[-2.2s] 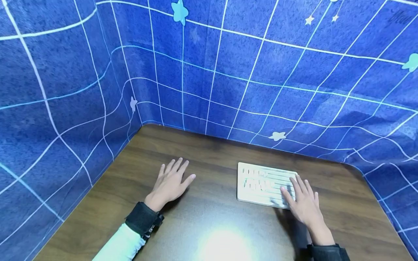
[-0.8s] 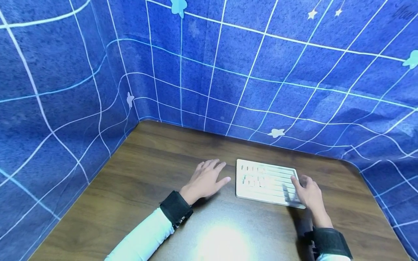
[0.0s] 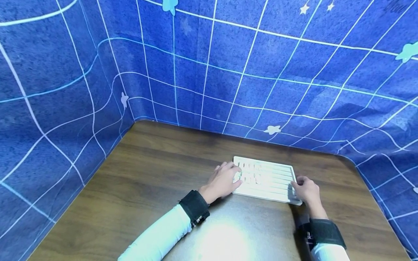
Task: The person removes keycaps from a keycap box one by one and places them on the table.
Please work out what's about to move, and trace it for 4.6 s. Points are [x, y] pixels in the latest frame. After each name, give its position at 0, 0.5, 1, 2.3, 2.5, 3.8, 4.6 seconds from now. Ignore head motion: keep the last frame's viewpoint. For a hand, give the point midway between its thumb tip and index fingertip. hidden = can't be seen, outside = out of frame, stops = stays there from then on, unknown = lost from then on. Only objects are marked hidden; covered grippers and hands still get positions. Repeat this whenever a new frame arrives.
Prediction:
left hand: [237, 176] [237, 177] [237, 178] [236, 178] [235, 178] [234, 179] [224, 172]

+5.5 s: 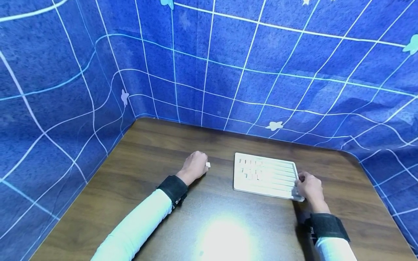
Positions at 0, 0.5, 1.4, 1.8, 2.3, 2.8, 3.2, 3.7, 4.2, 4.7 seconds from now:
left hand: [201, 167] [195, 167] [195, 167] [199, 165] [209, 167] [223, 170] [233, 175] [240, 174] [245, 175] [245, 175]

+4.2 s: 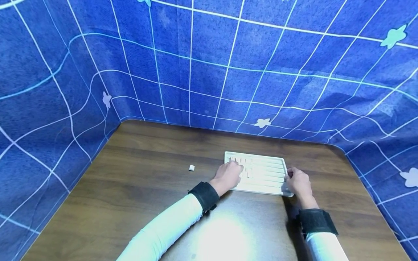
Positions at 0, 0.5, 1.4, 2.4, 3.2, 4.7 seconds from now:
white keycap: hidden hidden hidden hidden [220, 165] [201, 169]
left hand: [234, 175] [234, 174] [234, 174] [233, 170] [213, 164] [194, 168]

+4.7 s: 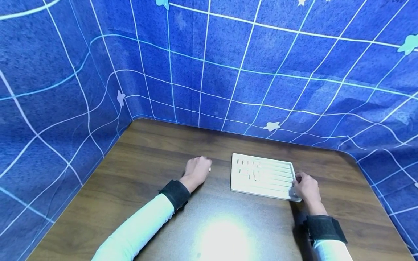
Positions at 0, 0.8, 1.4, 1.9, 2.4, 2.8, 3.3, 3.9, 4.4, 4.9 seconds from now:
wide white keycap: hidden hidden hidden hidden hidden hidden hidden hidden [225, 165] [203, 161]
left hand: [203, 168] [204, 169] [220, 168] [237, 170] [239, 171] [238, 170] [238, 169] [236, 166] [217, 164] [195, 162]

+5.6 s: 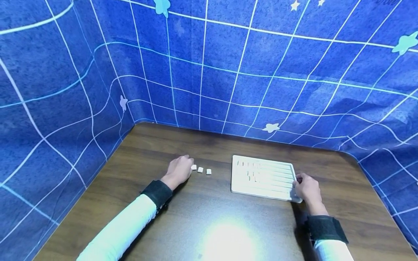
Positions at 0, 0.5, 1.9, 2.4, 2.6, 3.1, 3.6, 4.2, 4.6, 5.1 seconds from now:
left hand: [185, 168] [185, 168] [238, 171] [245, 175] [248, 176] [249, 176] [248, 176] [246, 173] [235, 169] [210, 164]

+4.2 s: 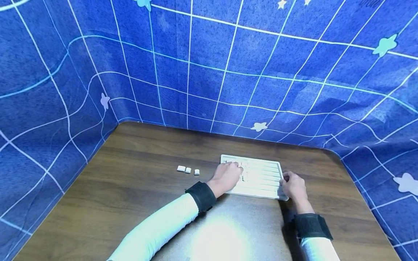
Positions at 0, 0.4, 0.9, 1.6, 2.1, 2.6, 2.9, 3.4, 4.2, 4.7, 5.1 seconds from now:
white keycap: hidden hidden [204, 163] [189, 160] stops
left hand: [234, 173] [223, 169] [198, 164] [183, 161] [184, 163] [188, 163] [201, 163] [220, 170] [234, 171] stops

